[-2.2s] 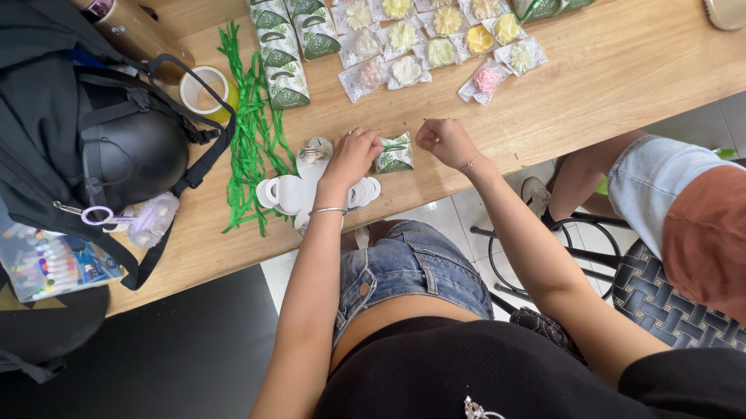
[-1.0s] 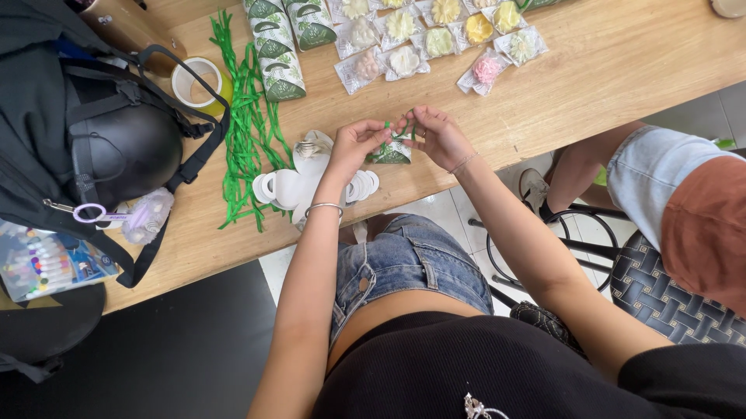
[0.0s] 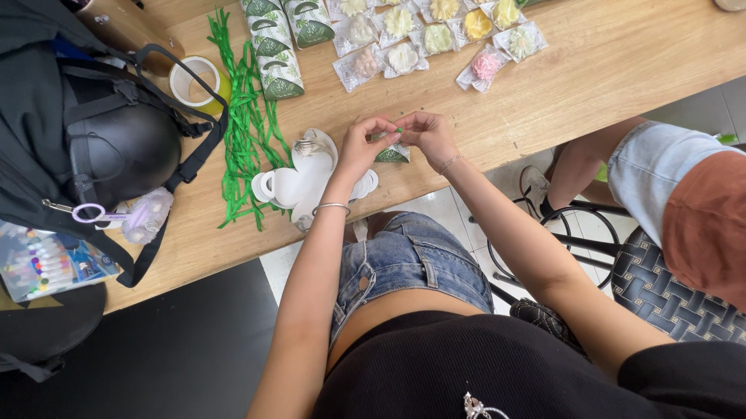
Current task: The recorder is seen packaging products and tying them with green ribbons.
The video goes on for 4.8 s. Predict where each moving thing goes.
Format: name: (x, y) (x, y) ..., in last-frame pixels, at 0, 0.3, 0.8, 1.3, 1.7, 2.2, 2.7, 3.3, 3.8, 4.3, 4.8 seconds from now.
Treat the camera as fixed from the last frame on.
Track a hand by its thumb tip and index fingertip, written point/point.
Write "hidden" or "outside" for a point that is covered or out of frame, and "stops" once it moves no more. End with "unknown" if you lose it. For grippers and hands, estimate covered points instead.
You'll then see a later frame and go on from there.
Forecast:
green ribbon: (396, 130) (393, 127) (387, 127) (393, 135) (395, 137) (393, 139) (392, 141) (393, 139) (394, 139) (392, 144) (393, 146)

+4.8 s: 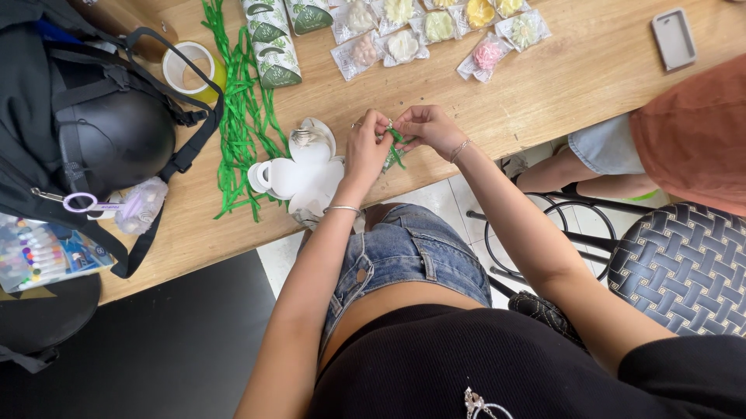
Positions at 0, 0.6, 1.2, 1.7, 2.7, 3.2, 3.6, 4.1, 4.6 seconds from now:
green and white leaf-print gift box: (393, 151) (390, 148) (391, 145) (391, 145) (392, 151) (391, 145) (389, 144) (386, 139) (384, 135)
green ribbon: (395, 139) (394, 133) (395, 134) (391, 134) (395, 134) (390, 133) (386, 139) (388, 135) (384, 123)
left hand: (389, 134)/(384, 124) (392, 140)/(375, 133) (391, 154)/(376, 156) (379, 150)/(373, 149) (395, 135)/(385, 134) (382, 152)/(378, 150) (371, 156)/(368, 154) (361, 152)/(359, 153) (363, 132)/(358, 131)
right hand: (398, 125)/(396, 127) (400, 121)/(399, 124) (398, 120)/(397, 124) (401, 120)/(398, 122) (396, 124)/(396, 128) (403, 119)/(403, 124) (408, 116)/(409, 122) (414, 116)/(415, 122) (420, 107)/(419, 110)

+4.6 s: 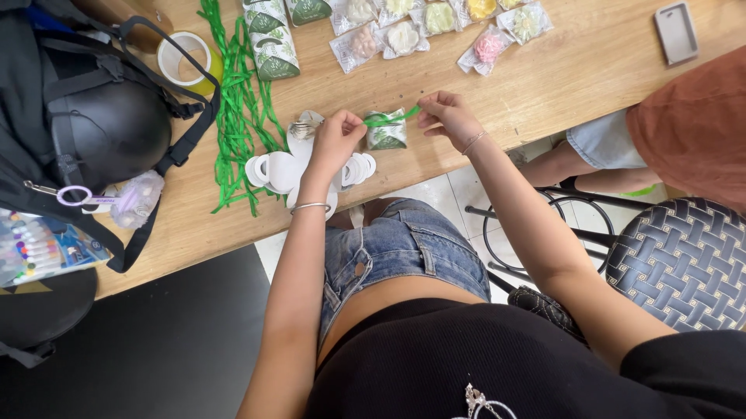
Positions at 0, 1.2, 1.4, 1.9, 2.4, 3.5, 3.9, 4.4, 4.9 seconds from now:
left hand: (365, 127)/(359, 126) (360, 114)/(366, 113) (360, 119)/(366, 116) (398, 112)/(383, 118) (395, 124)/(385, 123) (372, 122)/(373, 125) (373, 121)/(373, 124) (374, 117)/(362, 106) (347, 108)/(342, 104)
right hand: (422, 103)/(421, 106) (411, 130)/(404, 129) (425, 132)/(404, 129) (435, 89)/(422, 90) (409, 113)/(404, 105) (398, 121)/(400, 120) (399, 121)/(401, 120) (411, 109)/(412, 97) (436, 85)/(429, 89)

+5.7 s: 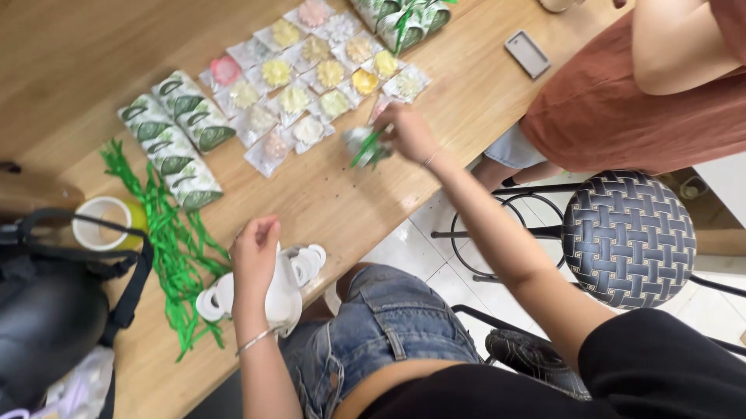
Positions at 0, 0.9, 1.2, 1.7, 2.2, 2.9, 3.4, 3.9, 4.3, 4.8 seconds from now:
green and white leaf-print gift box: (366, 145) (421, 51) (420, 55) (398, 67) stops
green ribbon: (369, 145) (428, 50) (427, 52) (396, 60) stops
green ribbon: hidden hidden hidden hidden hidden hidden (184, 226) (265, 237) (308, 212) (323, 193)
left hand: (276, 225)/(273, 220) (288, 221)/(285, 217) (281, 230)/(278, 224) (207, 268)/(198, 261) (186, 283)/(178, 282) (212, 234)/(194, 240) (206, 236)/(200, 233) (290, 249)/(289, 250) (318, 260)/(311, 260) (193, 188)/(174, 169)
right hand: (384, 139)/(377, 131) (436, 38)/(427, 35) (434, 44)/(426, 37) (344, 155)/(333, 132) (306, 274)/(286, 263) (320, 266)/(296, 248) (325, 266)/(300, 245) (265, 229)/(252, 231) (305, 171)/(294, 167) (325, 139)/(320, 139)

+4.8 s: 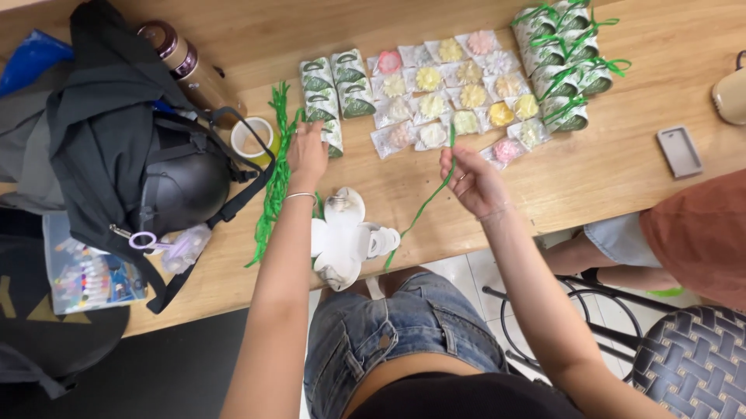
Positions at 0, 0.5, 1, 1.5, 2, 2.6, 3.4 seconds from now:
green ribbon: (434, 196) (424, 198) (410, 212) (413, 208) (421, 206) (420, 188) (445, 165)
green and white leaf-print gift box: (329, 139) (367, 143) (413, 190) (416, 191) (415, 192) (412, 195) (425, 193)
left hand: (325, 144)/(320, 123) (360, 140)/(354, 137) (413, 188)/(410, 182) (410, 187)/(406, 192) (413, 186)/(406, 189) (388, 149)/(395, 150) (441, 161)/(440, 161)
right hand: (461, 150)/(455, 148) (439, 164)/(437, 164) (421, 187)/(424, 190) (423, 190)/(416, 190) (426, 197)/(422, 191) (450, 183)/(441, 184) (458, 156)/(449, 160)

